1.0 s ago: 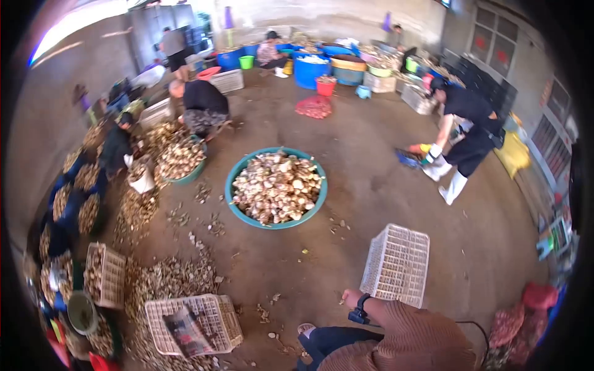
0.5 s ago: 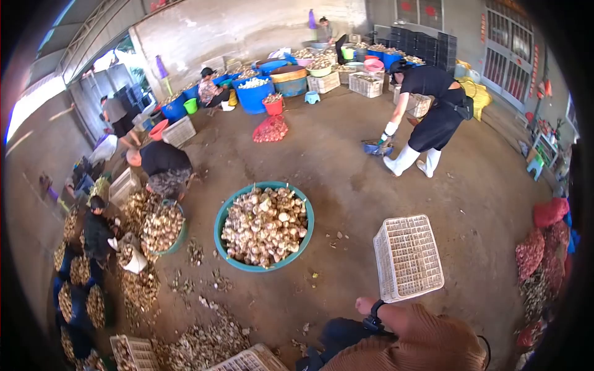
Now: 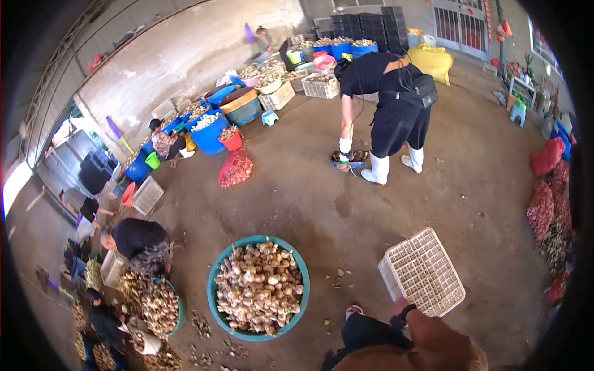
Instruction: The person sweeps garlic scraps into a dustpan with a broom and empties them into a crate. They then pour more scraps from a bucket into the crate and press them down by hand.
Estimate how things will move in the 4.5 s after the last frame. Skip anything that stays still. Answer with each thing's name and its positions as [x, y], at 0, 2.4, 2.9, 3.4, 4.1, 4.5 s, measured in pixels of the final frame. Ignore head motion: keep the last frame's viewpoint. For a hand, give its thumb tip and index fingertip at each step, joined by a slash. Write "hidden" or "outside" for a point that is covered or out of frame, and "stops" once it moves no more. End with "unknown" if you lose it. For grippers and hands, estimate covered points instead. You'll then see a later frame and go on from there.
red and yellow broom: [399, 242] [399, 242] [318, 110] [300, 88] [323, 167] [350, 291]

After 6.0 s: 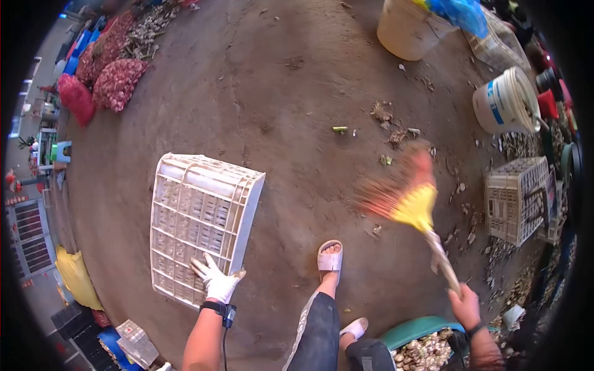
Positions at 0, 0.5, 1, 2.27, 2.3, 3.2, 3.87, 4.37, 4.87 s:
red and yellow broom: [416, 210] [313, 135] [391, 128] [404, 226] [404, 228] [543, 233] [539, 292] [542, 285] [557, 243]
white plastic crate: [204, 230] [206, 223] [214, 222] [244, 232] [245, 232] [383, 191] stops
cream plastic crate with red marking: [516, 200] [516, 200] [516, 200] [516, 200] [516, 200] [516, 200] [516, 157] [499, 133] [535, 150]
folding stool with woven straps: [538, 204] [538, 204] [538, 204] [538, 204] [538, 204] [538, 204] [532, 150] [528, 101] hidden
left hand: [237, 271]/[198, 252] [214, 265]/[189, 247] [220, 256]/[194, 236] unknown
right hand: [451, 290]/[455, 287] [376, 174]/[373, 166] [468, 203]/[465, 178] unknown

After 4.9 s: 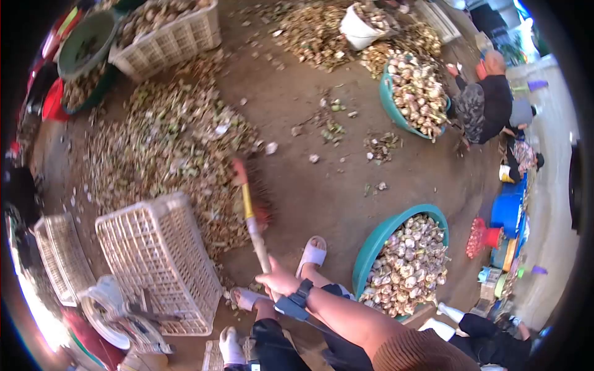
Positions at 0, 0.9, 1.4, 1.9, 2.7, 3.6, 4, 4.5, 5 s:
red and yellow broom: [248, 204] [290, 137] [409, 138] [281, 91] [217, 28] [175, 37] [90, 120] [90, 210] hidden
cream plastic crate with red marking: [162, 264] [167, 242] [164, 234] [166, 246] [152, 256] [152, 256] [152, 256] [152, 256] [161, 283]
folding stool with woven straps: [139, 320] hidden hidden hidden [143, 327] [143, 327] [143, 327] [139, 326] [246, 326]
left hand: [228, 330]/[232, 329] [269, 234]/[267, 233] [265, 202]/[263, 203] [282, 196]/[280, 199] [216, 140]/[218, 146] [216, 114]/[223, 124] [194, 216]/[201, 216] [154, 341]/[165, 347] [268, 331]/[284, 331]
right hand: [261, 279]/[265, 261] [303, 208]/[303, 197] [418, 175]/[419, 175] [297, 150]/[295, 146] [231, 62]/[234, 55] [199, 56]/[202, 50] [151, 79]/[146, 87] [130, 167]/[129, 152] [129, 242]/[129, 235]

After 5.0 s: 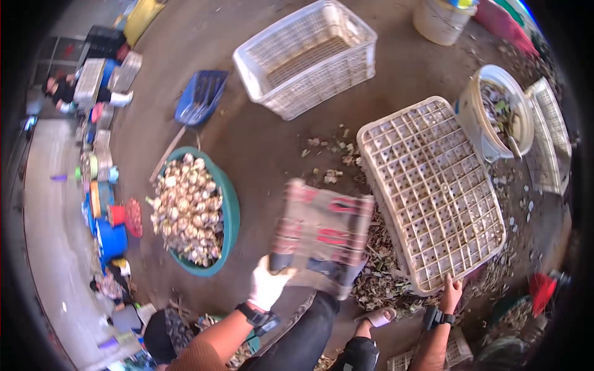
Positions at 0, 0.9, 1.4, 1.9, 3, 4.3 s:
red and yellow broom: hidden hidden hidden [419, 332] [448, 354] [476, 353]
cream plastic crate with red marking: [432, 195] [267, 272] [258, 280] [271, 272] stops
folding stool with woven straps: [322, 237] [284, 364] outside [202, 345] hidden hidden
left hand: [295, 270]/[280, 259] outside outside outside/[206, 366] outside/[387, 365] outside/[440, 367]
right hand: [448, 275]/[447, 279] [256, 362]/[251, 359] [252, 353]/[249, 349] [348, 343]/[352, 339] [403, 360]/[405, 357] [454, 348]/[449, 347]

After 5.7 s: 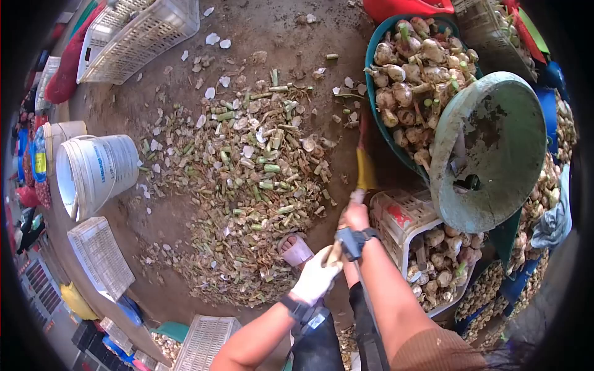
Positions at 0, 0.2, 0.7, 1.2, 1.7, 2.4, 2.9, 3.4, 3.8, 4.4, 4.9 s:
red and yellow broom: [365, 173] [288, 201] [273, 0] outside outside [209, 133] outside [140, 86] [105, 112] [151, 157] [98, 81]
left hand: [339, 269]/[335, 250] [324, 311]/[311, 295] [317, 280]/[298, 245] [314, 50]/[320, 50] [261, 129]/[257, 118] [248, 278]/[248, 271] [261, 35]/[261, 31] [187, 141]/[189, 139] [147, 184]/[163, 182] [196, 192]/[200, 192] [158, 73]/[158, 77]
right hand: [349, 204]/[346, 212] [290, 243]/[291, 253] [270, 176]/[290, 132] [312, 41]/[324, 28] [264, 74]/[290, 52] [222, 229]/[240, 205] [261, 14]/outside [197, 139]/[191, 114] [142, 180]/[157, 135] [229, 206]/[233, 189] [128, 90]/[137, 67]

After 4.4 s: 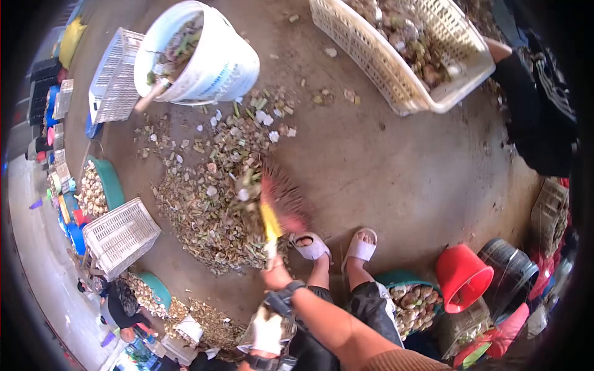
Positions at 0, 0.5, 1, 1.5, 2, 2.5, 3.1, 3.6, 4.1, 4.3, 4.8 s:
red and yellow broom: [270, 223] [336, 122] [204, 171] [226, 7] outside [218, 5] [224, 33] [168, 138] [214, 88] [176, 143] [203, 131]
white bucket with blue label: [196, 58] [196, 58] [196, 58] [196, 58] [204, 75] [185, 63] [268, 222] [359, 242] [362, 254] [357, 255] [349, 258]
left hand: [281, 314]/[278, 302] [340, 277]/[339, 255] [225, 251]/[233, 250] [175, 126]/[186, 130] [199, 88]/[203, 88] [178, 79]/[180, 78] [320, 251]/[318, 246] [410, 269]/[407, 272] [402, 294]/[399, 297] [400, 293]/[401, 295] [407, 274]/[408, 274]
right hand: [266, 269]/[276, 255] [323, 203]/[350, 174] [225, 220]/[233, 197] [215, 34]/[233, 32] outside outside [268, 51]/[265, 44] [203, 93]/[206, 92] [258, 95]/[260, 97] [213, 106]/[217, 104] [238, 155]/[241, 154]

